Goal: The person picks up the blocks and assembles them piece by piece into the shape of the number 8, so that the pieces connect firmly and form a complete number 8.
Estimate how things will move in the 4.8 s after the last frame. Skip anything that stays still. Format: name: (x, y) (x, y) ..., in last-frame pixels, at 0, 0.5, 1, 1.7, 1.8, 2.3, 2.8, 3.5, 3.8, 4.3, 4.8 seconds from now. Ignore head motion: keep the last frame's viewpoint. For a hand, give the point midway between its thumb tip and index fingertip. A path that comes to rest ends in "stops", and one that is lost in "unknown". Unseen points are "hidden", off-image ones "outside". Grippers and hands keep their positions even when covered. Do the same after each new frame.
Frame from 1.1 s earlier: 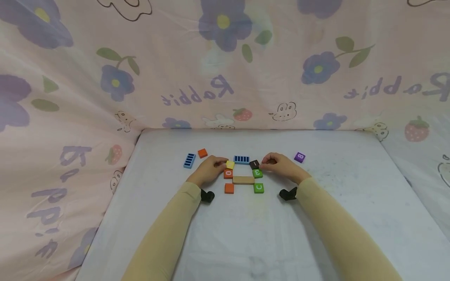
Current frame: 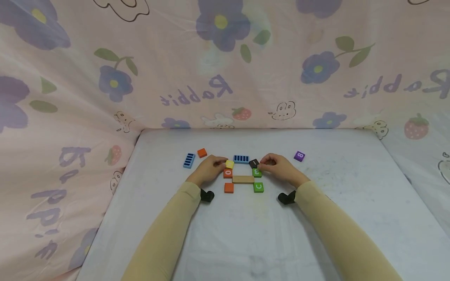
left hand: (229, 163) (229, 163) (229, 163) (228, 163) (228, 164) (224, 168) (224, 169) (230, 188) stops
right hand: (262, 166) (248, 157) (246, 157) (248, 155) (248, 155) (248, 156) (250, 155) (291, 154) (309, 152) (306, 155) (304, 157)

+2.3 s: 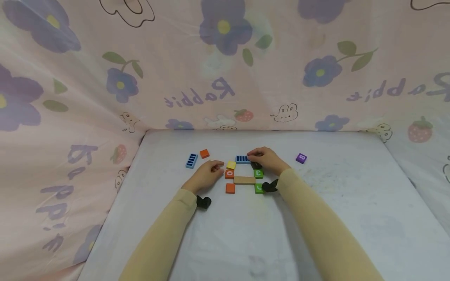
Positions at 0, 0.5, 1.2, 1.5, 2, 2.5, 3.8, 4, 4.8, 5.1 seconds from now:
purple square block with a white 8: (301, 158) (301, 158) (300, 158) (300, 158) (300, 157) (300, 158) (278, 182) (269, 193) (262, 200) (260, 200)
left hand: (226, 168) (226, 170) (231, 188) stops
right hand: (250, 157) (252, 156) (293, 156) (310, 154) (307, 157) (305, 159) (282, 187) (275, 197) (268, 204) (266, 203)

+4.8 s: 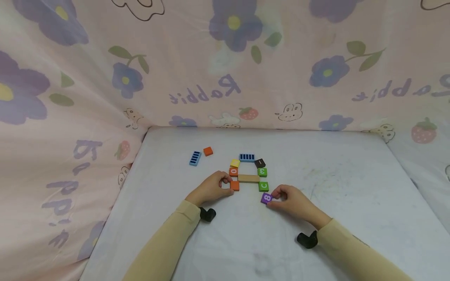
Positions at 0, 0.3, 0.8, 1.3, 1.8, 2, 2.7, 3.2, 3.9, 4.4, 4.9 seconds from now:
left hand: (234, 188) (234, 188) (235, 188) (234, 188) (234, 188) (234, 188) (234, 188) (234, 188) (224, 172) (210, 151) (211, 156)

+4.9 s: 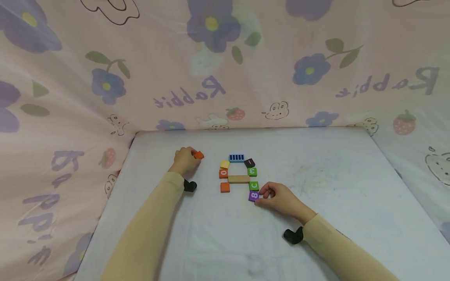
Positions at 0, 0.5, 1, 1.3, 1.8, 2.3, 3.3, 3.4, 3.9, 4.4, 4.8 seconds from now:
plain orange square block: (199, 155) (209, 167) (220, 201) (220, 202) (225, 201) (226, 198) stops
left hand: (200, 158) (210, 169) (220, 203) (220, 206) (225, 205) (226, 204) (226, 202) (226, 202) (225, 202) (225, 201) (195, 167)

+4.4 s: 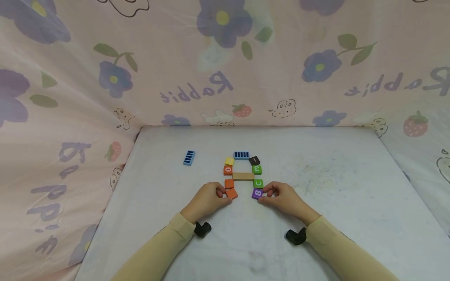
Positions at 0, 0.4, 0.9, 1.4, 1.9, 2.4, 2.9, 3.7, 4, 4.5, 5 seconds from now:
blue block with dark stripes: (189, 158) (189, 158) (189, 158) (189, 157) (188, 158) (191, 160) (224, 183) (246, 205) (245, 205) (245, 202) (244, 201)
left hand: (229, 198) (200, 164) (187, 161) (188, 164) (187, 163) (188, 165) (219, 188) (241, 209) (242, 208) (242, 205) (243, 203)

